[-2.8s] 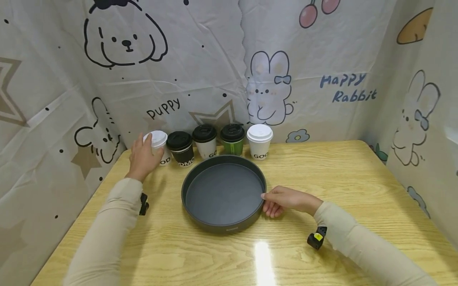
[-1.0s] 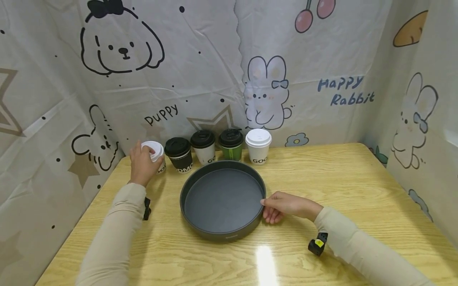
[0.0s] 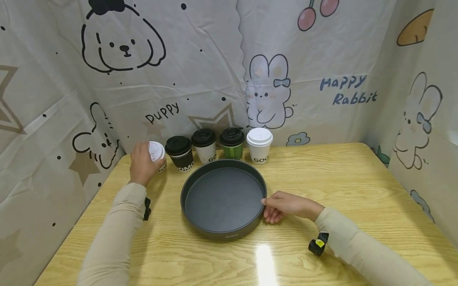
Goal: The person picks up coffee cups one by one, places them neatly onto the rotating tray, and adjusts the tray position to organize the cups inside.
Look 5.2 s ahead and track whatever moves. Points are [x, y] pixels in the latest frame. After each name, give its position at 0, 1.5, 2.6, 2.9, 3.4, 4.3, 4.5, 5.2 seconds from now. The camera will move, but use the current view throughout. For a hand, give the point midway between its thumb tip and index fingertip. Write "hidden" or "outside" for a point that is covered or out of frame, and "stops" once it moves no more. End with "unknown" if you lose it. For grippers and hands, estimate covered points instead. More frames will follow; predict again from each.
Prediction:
white coffee cup with white lid: [155, 156] [192, 173] [223, 207] stops
left hand: [154, 151] [190, 163] [223, 200] [226, 203] [226, 204] [215, 184] [198, 180] [196, 217]

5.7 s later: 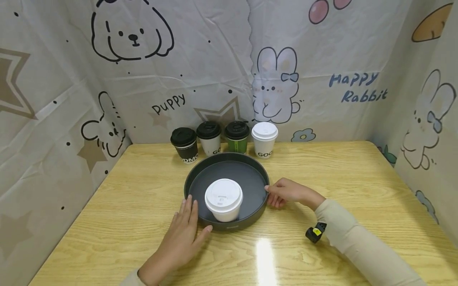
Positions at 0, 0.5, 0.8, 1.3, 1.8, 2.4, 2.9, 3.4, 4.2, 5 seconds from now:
white coffee cup with white lid: [224, 200] [233, 199] [235, 198] [235, 198] [245, 194] [250, 189] [250, 189] [254, 184] stops
right hand: [262, 194] [263, 187] [264, 188] [258, 207] [262, 195] [264, 193] [259, 207] [262, 198] stops

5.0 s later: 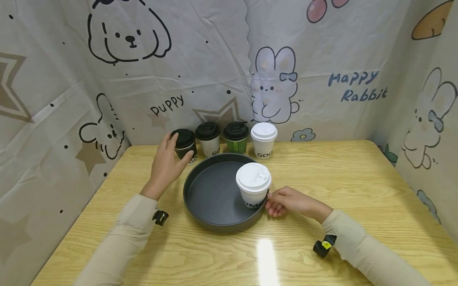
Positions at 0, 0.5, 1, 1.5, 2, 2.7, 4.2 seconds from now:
black coffee cup with black lid: [185, 146] [185, 146] [185, 146] [185, 147] [185, 147] [183, 149] [206, 175]
left hand: [182, 143] [178, 142] [176, 141] [177, 141] [181, 141] [181, 142] [202, 165]

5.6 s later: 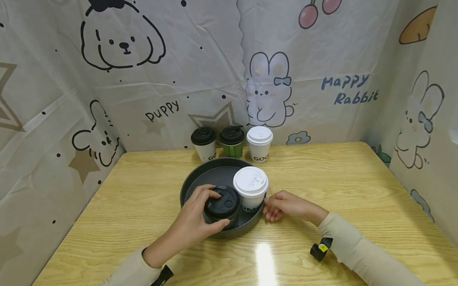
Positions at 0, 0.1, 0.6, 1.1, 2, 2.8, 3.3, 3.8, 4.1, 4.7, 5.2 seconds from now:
white coffee cup with white lid: [250, 188] [250, 188] [250, 188] [250, 188] [250, 188] [250, 171] [250, 171] [250, 171] [247, 167] [241, 162] [241, 163]
black coffee cup with black lid: [223, 207] [223, 207] [222, 208] [223, 207] [223, 207] [242, 199] [242, 200] [242, 200] [245, 196] [251, 189] [251, 190]
left hand: [220, 207] [220, 207] [221, 202] [202, 190] [187, 206] [191, 228] [187, 206] [186, 202] [188, 208] [196, 219] [189, 204]
right hand: [259, 205] [259, 205] [259, 205] [259, 206] [255, 213] [261, 193] [258, 209] [253, 219] [257, 211] [260, 200] [256, 213]

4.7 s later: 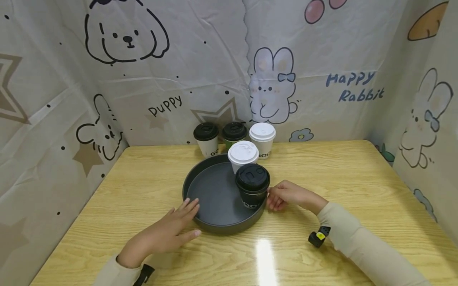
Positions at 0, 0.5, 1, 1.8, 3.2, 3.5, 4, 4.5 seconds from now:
left hand: [198, 214] [191, 199] [192, 190] [203, 142] [205, 140] [203, 139] [202, 134] [203, 131]
right hand: [262, 197] [257, 209] stops

